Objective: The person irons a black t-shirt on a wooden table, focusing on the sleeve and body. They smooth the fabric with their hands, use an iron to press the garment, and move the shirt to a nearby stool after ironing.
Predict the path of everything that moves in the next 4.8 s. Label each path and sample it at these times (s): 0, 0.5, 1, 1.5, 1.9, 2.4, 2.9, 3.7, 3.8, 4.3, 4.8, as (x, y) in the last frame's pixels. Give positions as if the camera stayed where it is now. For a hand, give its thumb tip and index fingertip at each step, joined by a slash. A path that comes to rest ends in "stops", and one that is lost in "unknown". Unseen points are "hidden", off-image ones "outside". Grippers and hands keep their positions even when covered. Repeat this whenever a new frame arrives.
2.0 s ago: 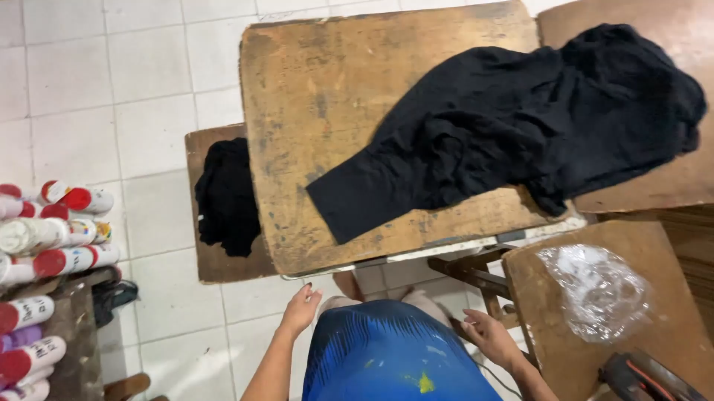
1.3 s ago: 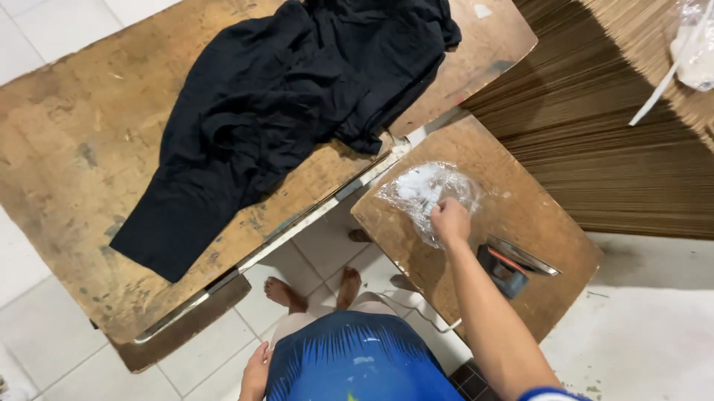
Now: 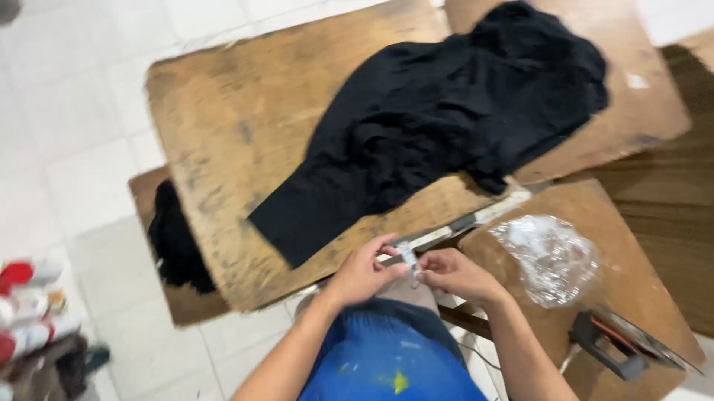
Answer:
small lettered transfer label: (408, 258) (309, 255) (287, 219) stops
left hand: (407, 270)/(397, 237) (308, 257)/(310, 252) (283, 267)/(283, 263) (269, 259)/(252, 240) (306, 242)/(279, 217) (309, 241)/(277, 216) (308, 241)/(275, 218) (308, 241)/(275, 218) (308, 240)/(275, 217) (283, 250)/(245, 238) (276, 276)/(240, 266)
right hand: (417, 278)/(416, 275) (320, 242)/(320, 239) (282, 203)/(273, 199) (295, 225)/(281, 211) (298, 227)/(283, 213) (296, 227)/(282, 212) stops

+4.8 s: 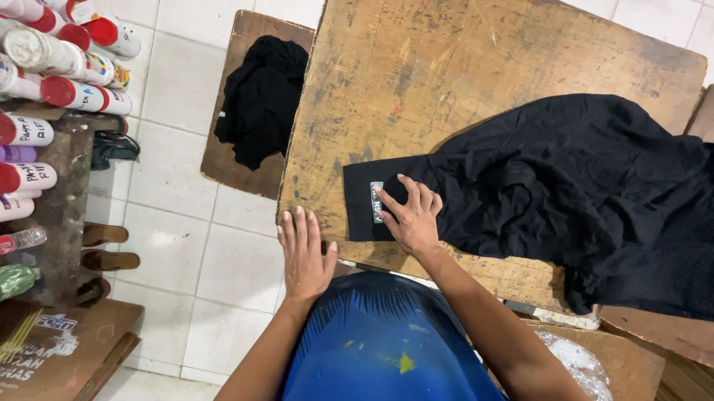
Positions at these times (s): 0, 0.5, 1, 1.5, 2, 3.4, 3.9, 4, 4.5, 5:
left hand: (334, 244)/(311, 214) (335, 245)/(315, 214) (335, 245)/(317, 213) (335, 246)/(320, 213) (353, 242)/(349, 212) (362, 237)/(373, 204) (329, 253)/(322, 222) (331, 251)/(325, 219) (332, 248)/(326, 217) (348, 240)/(346, 211)

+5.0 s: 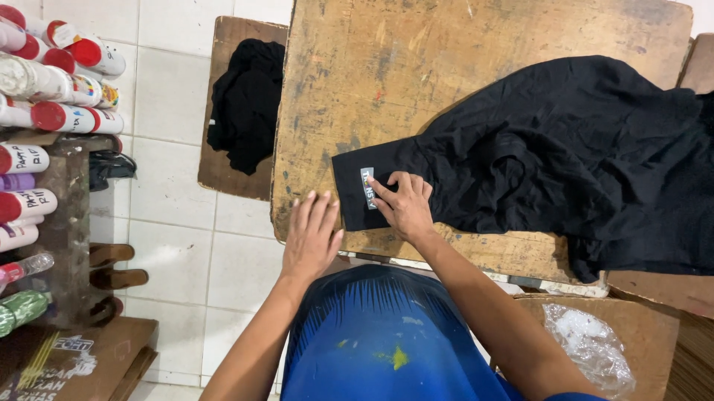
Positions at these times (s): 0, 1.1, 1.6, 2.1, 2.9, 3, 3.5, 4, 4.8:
clothes iron: hidden outside outside outside (550, 399) (542, 387) (399, 241) (393, 235) (389, 225)
left hand: (343, 230)/(338, 202) (354, 227)/(368, 199) (352, 227)/(365, 201) (353, 229)/(366, 201) (354, 228)/(366, 201) (354, 228)/(367, 200) (350, 227)/(364, 197) (351, 224)/(364, 193) (349, 220)/(358, 179)
right hand: (374, 201)/(373, 184) (454, 278)/(463, 256) unknown

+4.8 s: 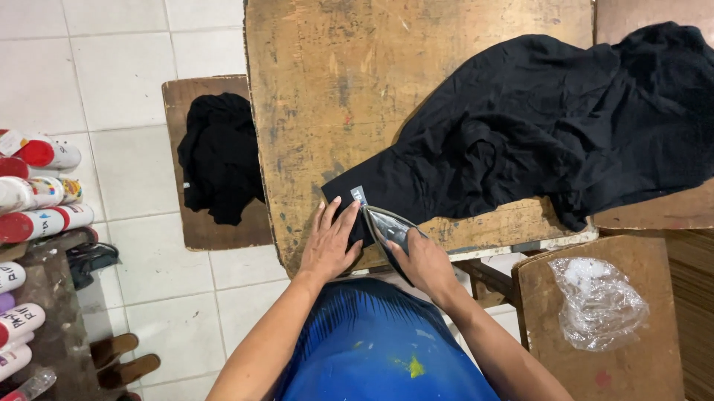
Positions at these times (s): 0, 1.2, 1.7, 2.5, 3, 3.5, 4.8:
clothes iron: (393, 234) (386, 219) (385, 219) (385, 216) (389, 229) (398, 239) (384, 219)
left hand: (360, 241)/(358, 202) (348, 235)/(340, 202) (346, 231)/(337, 201) (346, 230)/(337, 200) (347, 230)/(337, 201) (346, 232)/(337, 201) (343, 247)/(332, 211)
right hand: (389, 247)/(410, 252) (379, 226)/(400, 231) (377, 223)/(398, 226) (377, 224)/(398, 227) (382, 237)/(402, 240) (389, 252)/(409, 255) (379, 227)/(398, 230)

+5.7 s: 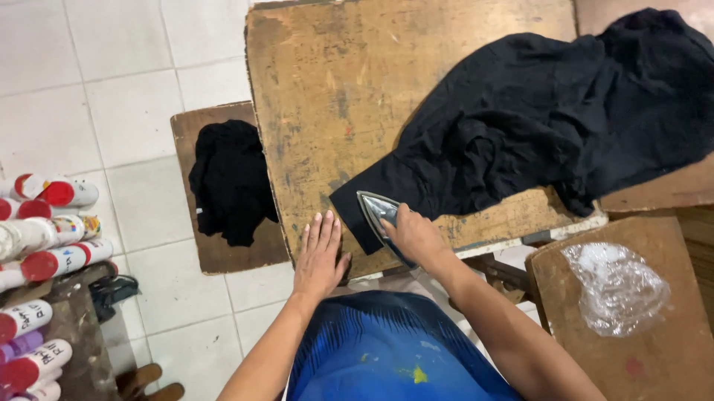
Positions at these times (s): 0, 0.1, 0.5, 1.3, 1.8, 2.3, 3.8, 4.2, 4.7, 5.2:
black t-shirt: (491, 134) (491, 134) (491, 134) (491, 134) (491, 134) (491, 134) (480, 138) (540, 164) (318, 315) (35, 217)
small lettered transfer label: (368, 208) (368, 208) (368, 208) (368, 208) (368, 208) (368, 208) (377, 214) (373, 275) outside outside
clothes iron: (386, 219) (389, 222) (475, 305) outside (657, 383) (661, 375) hidden hidden hidden hidden
left hand: (351, 254)/(339, 220) (350, 255)/(340, 221) (334, 275)/(319, 244) (409, 338)/(399, 339) (397, 287)/(395, 277) (341, 233)/(338, 229) (354, 238)/(354, 223) (335, 307)/(343, 292) outside outside
right hand: (383, 222)/(403, 224) (386, 224)/(405, 225) (465, 288)/(474, 288) outside outside/(624, 390) (552, 292)/(545, 289) (555, 155)/(549, 133) outside unknown

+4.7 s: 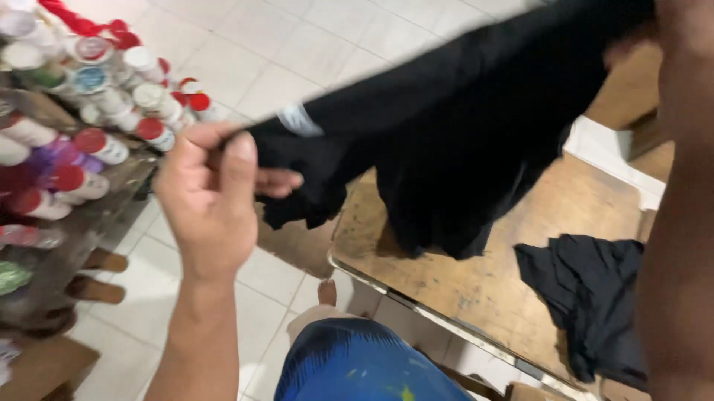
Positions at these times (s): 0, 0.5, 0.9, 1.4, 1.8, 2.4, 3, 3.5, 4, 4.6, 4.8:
black t-shirt: (463, 134) (314, 51) (295, 98) (301, 88) (291, 89) (307, 114) (429, 96) (521, 82) (410, 213) (412, 220) (412, 213)
small lettered transfer label: (299, 120) (175, 70) (221, 117) (195, 18) (196, 2) (236, 73) (299, 29) outside (385, 218) (390, 238) (389, 240)
left hand: (245, 140)/(247, 139) (109, 75)/(111, 76) (225, 159)/(230, 154) (222, 119)/(243, 128) (233, 98)/(252, 110) (241, 117)/(250, 122) (296, 53)/(297, 60) outside (363, 226)/(361, 218) (368, 249)/(366, 220) (367, 248)/(365, 215)

